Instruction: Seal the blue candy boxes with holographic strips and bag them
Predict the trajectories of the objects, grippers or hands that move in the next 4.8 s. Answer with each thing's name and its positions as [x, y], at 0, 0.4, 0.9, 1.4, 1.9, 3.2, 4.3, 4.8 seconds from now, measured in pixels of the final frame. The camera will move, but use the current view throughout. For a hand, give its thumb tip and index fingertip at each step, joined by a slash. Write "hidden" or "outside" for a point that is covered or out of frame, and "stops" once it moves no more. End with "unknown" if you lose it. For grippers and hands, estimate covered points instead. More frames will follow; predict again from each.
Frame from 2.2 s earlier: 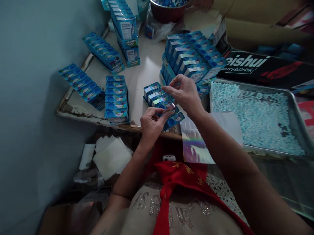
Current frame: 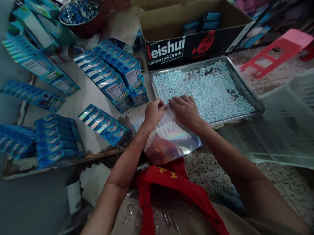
tray of blue candy boxes: [104, 125] [104, 125] [104, 125] [104, 125] [104, 125] [104, 125] [102, 127] [93, 106]
holographic strip: hidden [169, 115] [157, 124] [103, 152] [100, 146] [84, 148] [84, 148] hidden
holographic strip: hidden hidden [175, 136] [125, 158] [122, 148] [105, 156] [112, 138] hidden
left hand: [166, 107]/[164, 108] [163, 109]/[161, 109] [152, 119]/[154, 123] [104, 154]/[108, 157] [100, 148]/[104, 150] [105, 158]/[106, 163] [116, 144]/[100, 135] unknown
right hand: [173, 107]/[168, 102] [176, 117]/[174, 119] [161, 119]/[168, 122] [111, 141]/[119, 142] [110, 135]/[116, 135] [103, 149]/[115, 136] [112, 142]/[117, 133] [105, 150]/[99, 144]

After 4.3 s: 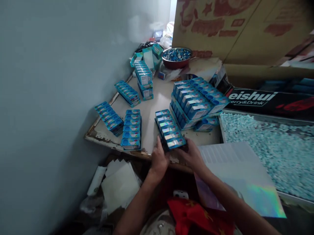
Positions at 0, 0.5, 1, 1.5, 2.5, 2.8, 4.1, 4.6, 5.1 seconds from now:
holographic sticker sheet: [236, 178] [236, 178] [226, 167] [226, 167] [224, 161] [219, 160] [232, 169] [226, 163] [224, 161]
tray of blue candy boxes: [169, 130] [168, 109] [167, 92] stops
tray of blue candy boxes: [132, 129] [132, 129] [132, 129] [148, 124] [163, 121] stops
right hand: [175, 147]/[179, 141] [167, 151]/[163, 142] [249, 169]/[246, 164] [252, 157]/[262, 149] [266, 173]/[262, 160] [260, 175]/[260, 163] [252, 157]/[249, 163] unknown

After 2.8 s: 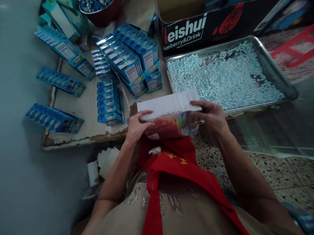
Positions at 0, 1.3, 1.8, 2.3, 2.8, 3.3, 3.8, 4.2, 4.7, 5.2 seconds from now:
holographic sticker sheet: [168, 115] [172, 118] [167, 115] [172, 113] [175, 109] [171, 110] [167, 112] stops
tray of blue candy boxes: [109, 102] [109, 102] [109, 102] [109, 102] [109, 102] [109, 102] [109, 102] [109, 109] stops
holographic strip: hidden hidden hidden hidden hidden hidden [153, 110] [95, 113] [83, 98] [97, 95]
holographic strip: hidden hidden hidden hidden hidden hidden hidden [97, 123] [107, 109] [112, 102]
left hand: [155, 125]/[152, 112] [160, 103]/[159, 106] [140, 97]/[144, 101] [143, 103]/[142, 103] [144, 108]/[143, 101] [140, 111]/[140, 103] [127, 123]/[123, 120] [128, 122]/[100, 120] [70, 102]/[84, 102] [90, 91]/[91, 99]
right hand: [189, 113]/[191, 103] [176, 102]/[178, 108] unknown

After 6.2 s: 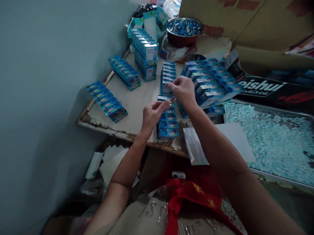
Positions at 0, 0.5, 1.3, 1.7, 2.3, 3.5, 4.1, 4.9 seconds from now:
holographic sticker sheet: [218, 144] [218, 144] [218, 144] [219, 140] [217, 141] [226, 141] [220, 142] [220, 142]
holographic strip: [171, 100] [162, 101] [163, 104] [164, 102] stops
holographic strip: hidden hidden hidden hidden hidden [212, 140] [208, 128] [160, 110]
holographic strip: hidden hidden hidden hidden hidden hidden [227, 145] [172, 121]
left hand: [168, 101]/[165, 107] [159, 101]/[153, 105] [162, 104]/[155, 110] [185, 128]/[187, 125] [197, 129]/[193, 125] [196, 123]/[197, 124] [207, 128]/[197, 132] [156, 107]/[156, 115]
right hand: [167, 84]/[172, 88] [165, 99]/[171, 94] [167, 102]/[172, 100] [199, 120]/[197, 118] [221, 132]/[219, 128] [221, 141]/[217, 144] [213, 126]/[214, 132] [168, 108]/[171, 111]

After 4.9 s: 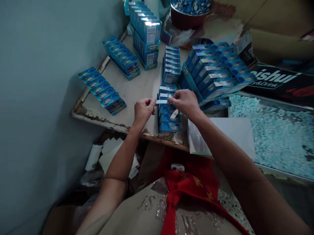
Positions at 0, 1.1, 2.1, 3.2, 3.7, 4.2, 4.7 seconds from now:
holographic sticker sheet: [221, 138] [221, 138] [221, 138] [226, 137] [232, 140] [234, 137] [225, 139]
holographic strip: [174, 114] [166, 108] stops
left hand: [157, 99]/[157, 107] [166, 106]/[156, 112] [161, 110]/[152, 113] [204, 117]/[204, 120] [212, 120]/[212, 123] [208, 116]/[208, 116] [234, 130]/[213, 129]
right hand: [170, 100]/[173, 103] [171, 106]/[179, 99] [178, 106]/[181, 102] [214, 129]/[211, 119] [225, 126]/[220, 120] [234, 131]/[234, 134] [241, 127]/[237, 131]

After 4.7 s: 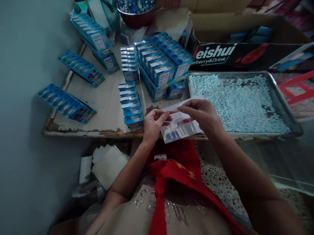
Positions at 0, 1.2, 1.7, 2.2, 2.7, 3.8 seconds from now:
holographic strip: [173, 112] [131, 115] stops
holographic strip: [184, 121] [139, 124] [132, 124] [127, 123] [130, 122] [132, 121]
left hand: [172, 111]/[165, 115] [128, 113]/[122, 121] [125, 125]/[128, 127] [122, 122]/[118, 127] [126, 121]/[124, 127] [177, 104]/[178, 106]
right hand: [176, 107]/[181, 112] [130, 110]/[141, 109] [121, 109]/[137, 109] [134, 119]/[139, 113] [134, 118]/[141, 113] [183, 105]/[179, 103]

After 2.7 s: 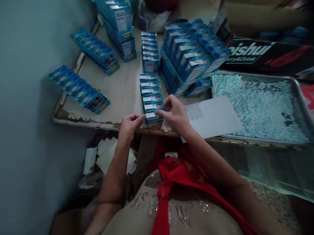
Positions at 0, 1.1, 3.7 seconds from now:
holographic sticker sheet: [209, 118] [208, 119] [200, 124]
tray of blue candy boxes: [79, 90] [79, 90] [105, 94]
left hand: [148, 113]/[141, 120] [201, 101]/[202, 102] [109, 99]/[114, 68]
right hand: [156, 112]/[164, 107] [207, 102]/[201, 100] unknown

